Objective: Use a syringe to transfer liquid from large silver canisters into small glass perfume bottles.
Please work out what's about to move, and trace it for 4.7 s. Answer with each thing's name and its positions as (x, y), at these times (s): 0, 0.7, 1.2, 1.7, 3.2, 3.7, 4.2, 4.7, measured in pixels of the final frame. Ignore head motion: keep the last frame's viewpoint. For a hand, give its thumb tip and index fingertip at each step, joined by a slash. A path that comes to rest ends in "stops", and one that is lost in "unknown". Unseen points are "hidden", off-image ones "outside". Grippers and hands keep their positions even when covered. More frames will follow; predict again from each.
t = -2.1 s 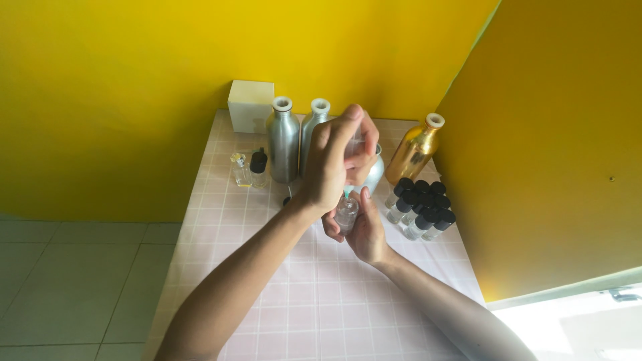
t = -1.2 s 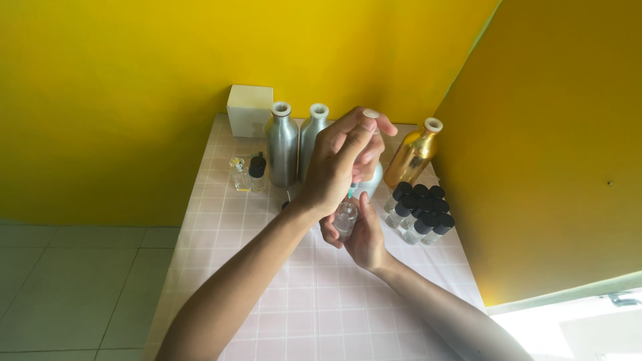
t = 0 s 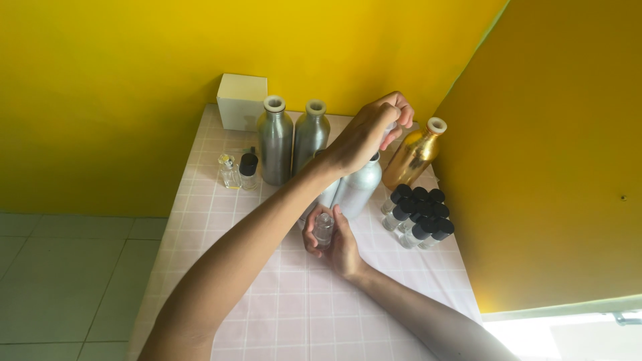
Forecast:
clear plastic syringe with green needle hub: (388, 130) (382, 126) (378, 126) (371, 127) (375, 129) (377, 122) (347, 97) (304, 171)
small clear glass perfume bottle: (323, 229) (390, 213) (397, 204) (390, 204) (365, 235) (363, 236) (362, 235) (344, 238)
left hand: (397, 112)/(410, 125) (398, 109)/(410, 106) (394, 116)/(400, 124) (382, 111)/(393, 117) (385, 99)/(404, 108) (386, 94)/(404, 101) (346, 62)/(360, 96) (271, 123)/(297, 173)
right hand: (344, 205)/(309, 228) (430, 209)/(380, 208) (433, 196)/(391, 197) (421, 200)/(378, 198) (380, 223)/(356, 226) (379, 224)/(354, 228) (376, 223)/(351, 228) (366, 220)/(329, 235)

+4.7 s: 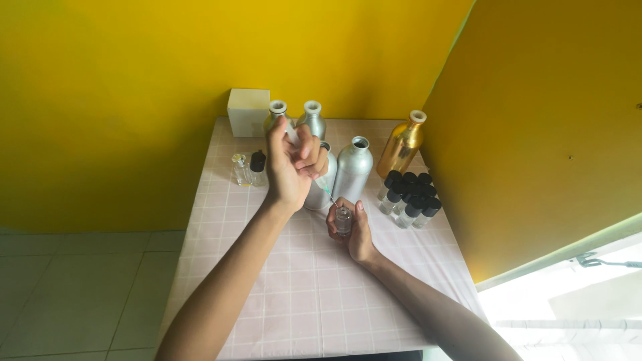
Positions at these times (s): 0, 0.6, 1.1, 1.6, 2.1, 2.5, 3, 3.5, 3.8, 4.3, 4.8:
clear plastic syringe with green needle hub: (304, 153) (323, 154) (344, 174) (329, 177) (329, 179) (328, 179) (330, 179) (353, 178) (352, 174) (342, 178) (319, 92)
small clear glass perfume bottle: (343, 220) (344, 220) (342, 221) (340, 226) (342, 225) (342, 226) (342, 225) (341, 224) (343, 223) (331, 231) (336, 232)
left hand: (276, 115)/(299, 156) (306, 114)/(322, 155) (338, 143)/(343, 188) (326, 142)/(320, 178) (323, 142)/(318, 177) (325, 147)/(318, 179) (329, 149)/(320, 179) (361, 166)/(375, 167) (361, 151)/(380, 162) (344, 142)/(361, 155) (310, 63)/(336, 67)
right hand: (361, 202)/(329, 219) (364, 202)/(330, 219) (366, 203)/(329, 211) (363, 206)/(327, 224) (363, 203)/(328, 221) (361, 206)/(328, 224) (363, 205)/(327, 220) (364, 207)/(328, 222) (363, 207)/(329, 220) (355, 213)/(318, 229) (351, 210)/(326, 230)

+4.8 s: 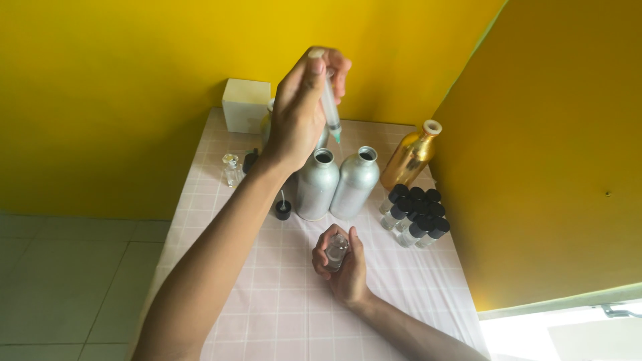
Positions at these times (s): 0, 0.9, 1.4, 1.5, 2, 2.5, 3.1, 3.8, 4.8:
clear plastic syringe with green needle hub: (328, 98) (380, 126) (382, 133) (381, 134) (385, 126) (391, 141) (364, 127) (283, 64) (322, 187)
small clear glass perfume bottle: (336, 252) (342, 245) (354, 237) (358, 234) (358, 230) (353, 233) (366, 224) (335, 161) (344, 260)
left hand: (319, 64)/(350, 69) (394, 126)/(402, 126) (391, 112)/(394, 123) (387, 113)/(393, 122) (392, 112)/(399, 118) (398, 123)/(416, 128) (362, 105)/(390, 103) (275, 53)/(298, 54) (303, 143)/(339, 183)
right hand: (354, 228)/(325, 248) (359, 222)/(333, 240) (375, 219)/(346, 231) (379, 216)/(349, 228) (377, 212)/(348, 224) (379, 216)/(343, 226) (393, 209)/(356, 219) (365, 139)/(324, 171) (372, 235)/(331, 260)

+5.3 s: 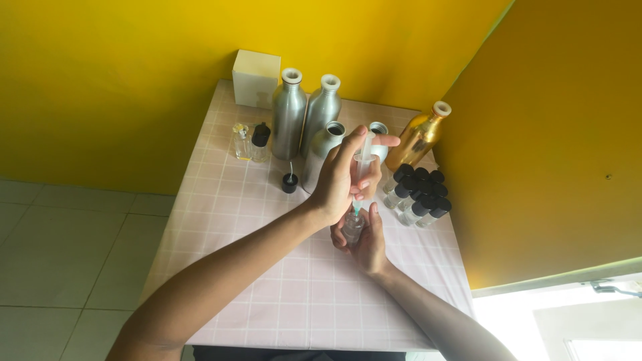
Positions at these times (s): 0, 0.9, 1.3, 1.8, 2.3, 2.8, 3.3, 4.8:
clear plastic syringe with green needle hub: (363, 167) (352, 172) (372, 169) (374, 169) (375, 169) (366, 179) (365, 177) (339, 122)
small clear glass perfume bottle: (353, 227) (349, 231) (348, 223) (338, 234) (341, 233) (342, 232) (343, 230) (319, 228)
left hand: (361, 124)/(392, 156) (361, 136)/(361, 144) (382, 150)/(390, 159) (387, 142)/(401, 150) (383, 140)/(398, 161) (380, 146)/(375, 181) (379, 149)/(376, 168) (342, 120)/(350, 117)
right hand: (381, 205)/(340, 226) (375, 209)/(336, 227) (340, 236)/(332, 219) (331, 247)/(323, 233) (336, 245)/(323, 232) (354, 233)/(327, 229) (361, 230)/(329, 225) (309, 240)/(309, 224)

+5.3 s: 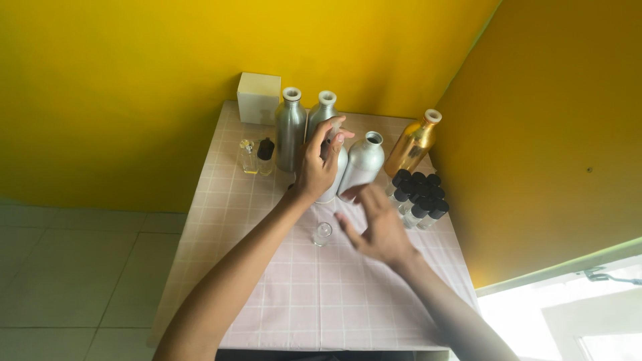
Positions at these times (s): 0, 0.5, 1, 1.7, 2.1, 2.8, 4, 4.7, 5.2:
clear plastic syringe with green needle hub: (334, 135) (333, 133) (338, 120) (340, 118) (343, 118) (336, 115) (345, 116) (342, 114) (355, 112)
left hand: (338, 135)/(345, 120) (339, 132)/(340, 108) (352, 147)/(341, 131) (355, 158)/(342, 129) (355, 158)/(343, 129) (350, 160)/(344, 122) (351, 166)/(339, 130) (348, 164)/(339, 131) (351, 167)/(342, 135)
right hand: (338, 216)/(344, 197) (334, 130)/(343, 129) (331, 99)/(330, 100) (342, 100)/(329, 97) (352, 103)/(332, 103) (337, 96)/(322, 91) (354, 103)/(343, 110) (351, 105)/(335, 99) (364, 99)/(355, 94)

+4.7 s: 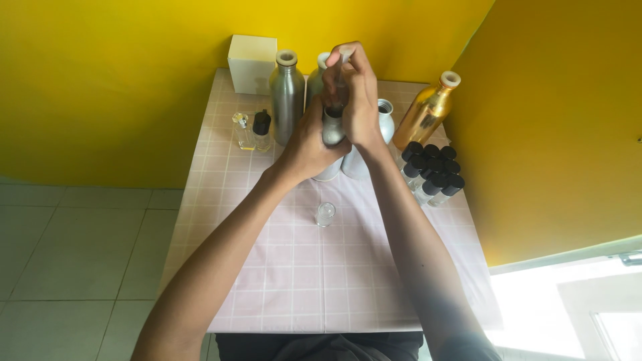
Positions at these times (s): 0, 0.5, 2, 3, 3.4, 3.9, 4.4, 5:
clear plastic syringe with green needle hub: (339, 82) (353, 79) (419, 177) (412, 189) (411, 192) (406, 194) (405, 194) (374, 152)
small clear glass perfume bottle: (324, 214) (324, 214) (340, 228) (345, 235) (345, 235) (344, 234) (343, 235) (332, 217)
left hand: (349, 141)/(337, 103) (352, 144)/(341, 108) (347, 241)/(345, 226) (353, 250)/(343, 232) (353, 250)/(343, 232) (352, 249)/(346, 229) (351, 249)/(346, 228) (338, 231)/(339, 208)
right hand: (349, 71)/(330, 64) (364, 63)/(352, 57) (475, 152)/(435, 169) (450, 159)/(432, 183) (448, 163)/(435, 172) (440, 168)/(433, 171) (436, 169)/(431, 173) (396, 138)/(387, 126)

